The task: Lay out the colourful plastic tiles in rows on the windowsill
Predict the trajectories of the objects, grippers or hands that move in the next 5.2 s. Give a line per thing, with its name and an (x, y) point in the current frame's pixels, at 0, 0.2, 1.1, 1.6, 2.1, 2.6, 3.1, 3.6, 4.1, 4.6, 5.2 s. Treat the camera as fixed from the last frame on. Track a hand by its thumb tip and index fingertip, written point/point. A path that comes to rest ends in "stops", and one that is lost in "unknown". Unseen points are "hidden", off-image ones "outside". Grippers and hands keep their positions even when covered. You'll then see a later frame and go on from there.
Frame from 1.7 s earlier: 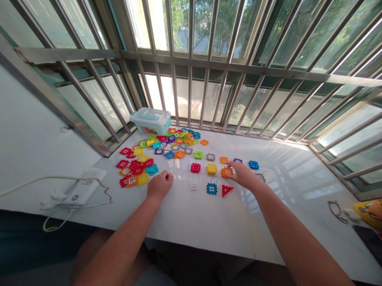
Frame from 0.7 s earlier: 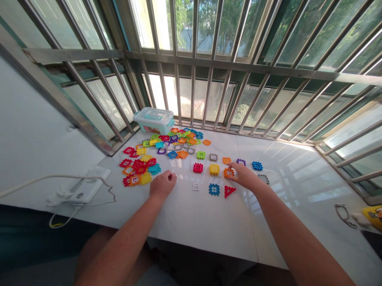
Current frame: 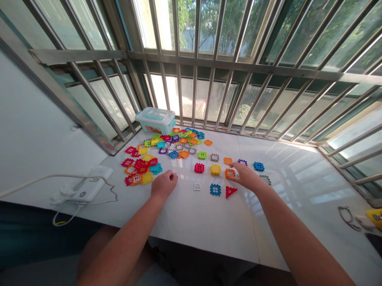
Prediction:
red square tile: hidden hidden hidden hidden (135, 169) (165, 167) (197, 166) stops
left hand: (174, 175)/(172, 180) (174, 175)/(173, 180) (171, 175)/(171, 180) (143, 168)/(138, 164) (137, 169)/(135, 170) (165, 172)/(162, 166) (198, 172)/(199, 164) (198, 172)/(200, 163) (198, 172)/(201, 163) (198, 172)/(202, 163) (195, 173)/(197, 161)
right hand: (231, 177)/(228, 166) (230, 173)/(228, 166) (222, 229)/(220, 229) stops

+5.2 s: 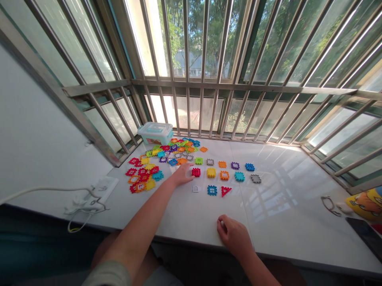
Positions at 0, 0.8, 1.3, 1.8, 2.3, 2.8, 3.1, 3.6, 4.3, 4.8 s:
red square tile: (143, 172) (155, 169) (158, 166) (178, 178) (177, 177) (193, 170) (196, 171) stops
left hand: (193, 177)/(194, 166) (155, 174)/(156, 174) (154, 169)/(155, 167) (180, 186)/(181, 184) (177, 182)/(179, 174) (193, 175)/(194, 166) (196, 175)/(197, 166) (197, 175)/(197, 167) (198, 175)/(196, 172) (197, 176)/(196, 176)

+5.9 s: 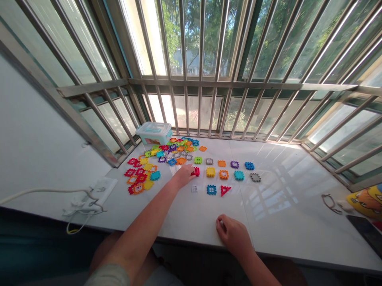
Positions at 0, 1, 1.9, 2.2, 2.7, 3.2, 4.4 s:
orange square tile with white centre: (138, 188) (135, 192) (213, 217) (214, 212) (209, 210) (210, 207) (225, 172)
left hand: (195, 176)/(193, 175) (139, 193)/(138, 189) (213, 220)/(214, 219) (207, 213)/(208, 206) (206, 211)/(207, 206) (204, 210)/(205, 203) (179, 215)/(176, 225)
right hand: (219, 221)/(220, 225) (219, 222)/(219, 225) (218, 221)/(217, 215) (217, 217)/(216, 216) (213, 219)/(210, 212) (213, 212)/(212, 207) (223, 177)/(224, 171)

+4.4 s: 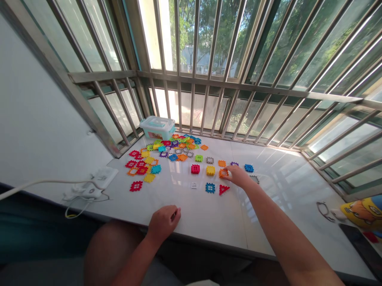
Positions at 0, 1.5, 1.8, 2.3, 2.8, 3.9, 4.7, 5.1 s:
red square tile: (136, 186) (136, 186) (136, 186) (136, 186) (136, 186) (145, 189) (194, 166) (195, 166)
left hand: (177, 210)/(174, 219) (177, 210)/(173, 219) (177, 210)/(174, 219) (177, 209)/(173, 219) (177, 209)/(174, 218) (148, 191)/(144, 185) (192, 170)/(193, 163) (193, 170)/(193, 163)
right hand: (223, 177)/(224, 171) (223, 177)/(223, 171) (225, 178)/(224, 172) (226, 179)/(224, 176) (235, 191)/(229, 194) (218, 221)/(219, 220) stops

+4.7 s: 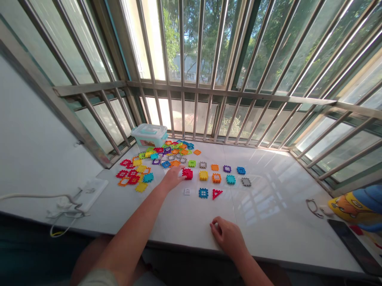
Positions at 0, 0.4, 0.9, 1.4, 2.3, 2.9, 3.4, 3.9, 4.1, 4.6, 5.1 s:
orange square frame tile: (124, 182) (124, 182) (124, 182) (124, 182) (124, 182) (122, 184) (122, 197) (152, 199) (165, 200) (167, 196) (167, 196)
left hand: (185, 176)/(186, 169) (186, 176)/(186, 169) (188, 177)/(187, 169) (188, 178)/(187, 169) (145, 180)/(146, 176) (125, 189)/(124, 186) (126, 199)/(121, 194) (152, 203)/(151, 196) (165, 204)/(166, 198) (193, 182)/(194, 180) (200, 180)/(202, 176)

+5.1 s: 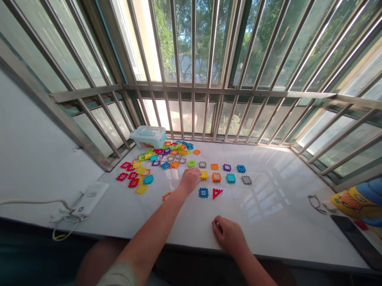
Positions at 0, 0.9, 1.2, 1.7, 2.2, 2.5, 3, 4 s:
left hand: (199, 180)/(201, 176) (197, 177)/(201, 176) (196, 181)/(200, 182) (196, 183)/(202, 184) (196, 182)/(201, 182) (201, 182)/(200, 184) (201, 182)/(201, 184) (176, 242)/(177, 248)

